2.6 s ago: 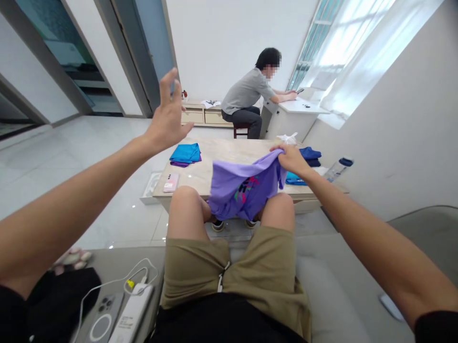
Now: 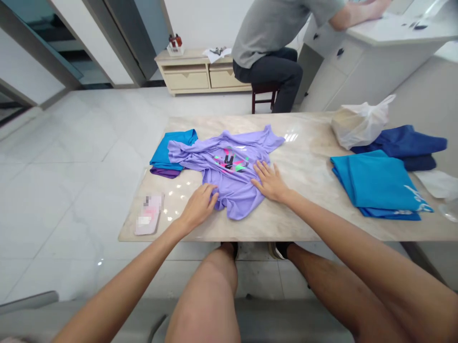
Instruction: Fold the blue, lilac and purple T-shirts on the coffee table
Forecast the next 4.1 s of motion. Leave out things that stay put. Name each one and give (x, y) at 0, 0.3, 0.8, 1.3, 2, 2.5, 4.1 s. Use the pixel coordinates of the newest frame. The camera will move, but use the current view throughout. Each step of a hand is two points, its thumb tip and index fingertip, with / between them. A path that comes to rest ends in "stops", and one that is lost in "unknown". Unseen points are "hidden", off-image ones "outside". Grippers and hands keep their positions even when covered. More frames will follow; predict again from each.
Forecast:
lilac T-shirt: (230, 169) (247, 171) (269, 209) (257, 167) (257, 193) (253, 202) (249, 195)
left hand: (217, 194)/(219, 188) (218, 184)/(217, 179) (233, 216)/(233, 212) (240, 157)/(238, 146) (237, 215)/(232, 205) (223, 179)/(219, 167) (218, 209)/(219, 195)
right hand: (252, 179)/(253, 165) (286, 179)/(277, 169) (312, 210)/(312, 203) (270, 148)/(273, 137) (292, 228)/(291, 215) (298, 184)/(305, 174) unknown

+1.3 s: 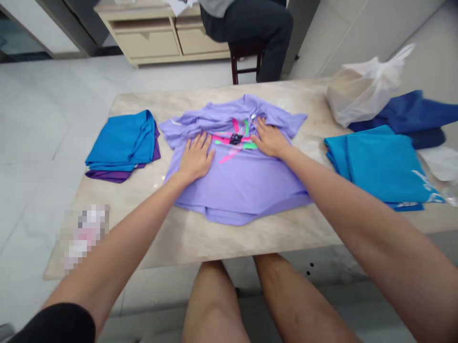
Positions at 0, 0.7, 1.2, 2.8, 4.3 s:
lilac T-shirt: (236, 160) (234, 196) (232, 204) (224, 201) (250, 199)
left hand: (213, 149)/(211, 135) (209, 229)/(205, 213) (192, 181)/(187, 164) (185, 223)/(187, 202) (174, 172)/(166, 171)
right hand: (251, 135)/(254, 120) (276, 237)/(277, 218) (284, 179)/(293, 165) unknown

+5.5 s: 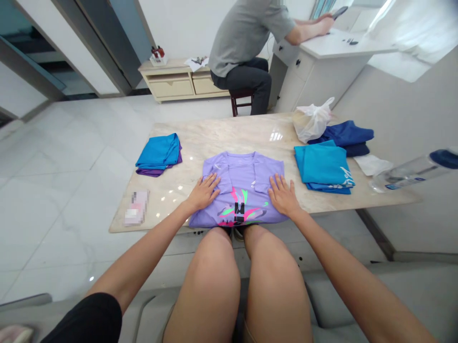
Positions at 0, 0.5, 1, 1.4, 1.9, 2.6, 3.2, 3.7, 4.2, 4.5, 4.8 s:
lilac T-shirt: (240, 191) (239, 196) (233, 189) (226, 170) (225, 205) (231, 194) (229, 187) (231, 188) (235, 193) (222, 193) (219, 193)
left hand: (219, 191)/(221, 180) (205, 175)/(199, 171) (200, 147)/(197, 146) (184, 147)/(178, 148) (166, 203)/(170, 202) (204, 199)/(198, 182) (259, 205)/(257, 203) (277, 217)/(280, 212) unknown
right hand: (270, 189)/(269, 179) (273, 175)/(281, 175) (268, 143)/(271, 142) (280, 150)/(284, 149) (296, 204)/(293, 204) (260, 198)/(269, 186) (286, 187)/(286, 190) (286, 188)/(286, 189) (275, 173)/(277, 175) (232, 159)/(235, 156) (239, 174)/(238, 174)

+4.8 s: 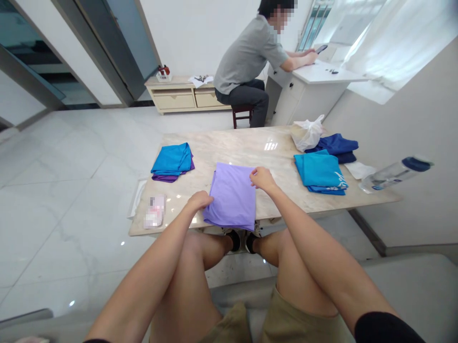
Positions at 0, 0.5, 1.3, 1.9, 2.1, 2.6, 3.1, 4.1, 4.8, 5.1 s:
lilac T-shirt: (232, 196) (233, 198) (240, 190) (244, 199) (244, 198) (340, 203) (394, 249) (322, 174) stops
left hand: (212, 200)/(210, 203) (222, 188)/(217, 190) (219, 170)/(212, 174) (215, 180)/(215, 180) (219, 179)/(219, 180) (240, 181)/(238, 183) (237, 191)/(234, 192) (229, 193)/(230, 194) (220, 194)/(220, 193) (221, 198)/(223, 194)
right hand: (250, 179)/(249, 178) (249, 195)/(254, 196) (265, 166)/(269, 170) (257, 189)/(265, 190) (254, 190)/(259, 189) (362, 193)/(370, 193) outside (273, 163)/(270, 163) (249, 202)/(250, 194) (253, 202)/(253, 195)

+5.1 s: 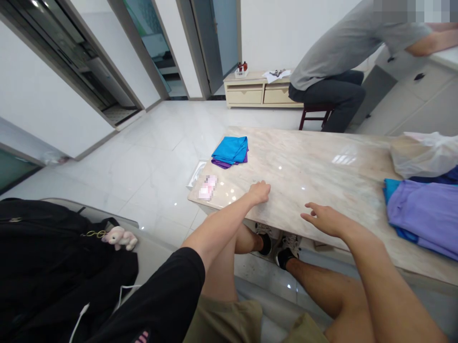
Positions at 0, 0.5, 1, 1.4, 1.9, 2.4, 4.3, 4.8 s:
blue T-shirt with white print and chest logos: (230, 150) (230, 150) (230, 150) (230, 150) (230, 150) (230, 150) (237, 137) (288, 197)
left hand: (265, 197)/(268, 193) (266, 199)/(271, 194) (267, 213)/(266, 207) (249, 229)/(255, 225) (267, 234)/(270, 237) (241, 238)/(247, 230) (221, 115)/(220, 117) (269, 56)/(245, 96)
right hand: (302, 214)/(303, 207) (299, 217)/(296, 209) (291, 217)/(289, 209) (296, 224)/(292, 213) (333, 241)/(330, 232) (365, 330)/(359, 296) (340, 281)/(338, 259) (291, 211)/(308, 184)

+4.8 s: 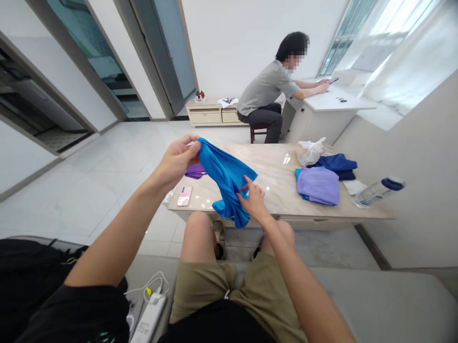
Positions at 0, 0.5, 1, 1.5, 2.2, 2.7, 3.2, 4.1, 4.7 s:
blue T-shirt with white print and chest logos: (228, 181) (191, 213) (243, 126) (249, 178) (246, 186) (246, 189) (247, 185) (234, 173) (238, 179)
left hand: (203, 140)/(199, 145) (127, 148)/(127, 154) (174, 98)/(170, 97) (207, 200)/(209, 202) (257, 205)/(256, 212) (221, 160)/(221, 162) (197, 139)/(196, 136) (210, 189)/(208, 191) (206, 201)/(203, 201)
right hand: (239, 193)/(245, 177) (235, 210)/(236, 215) (347, 80)/(341, 91) (298, 207)/(288, 199) (272, 214)/(274, 208) (275, 193)/(269, 188) (298, 151)/(294, 152) (279, 192)/(271, 189) (284, 212)/(276, 210)

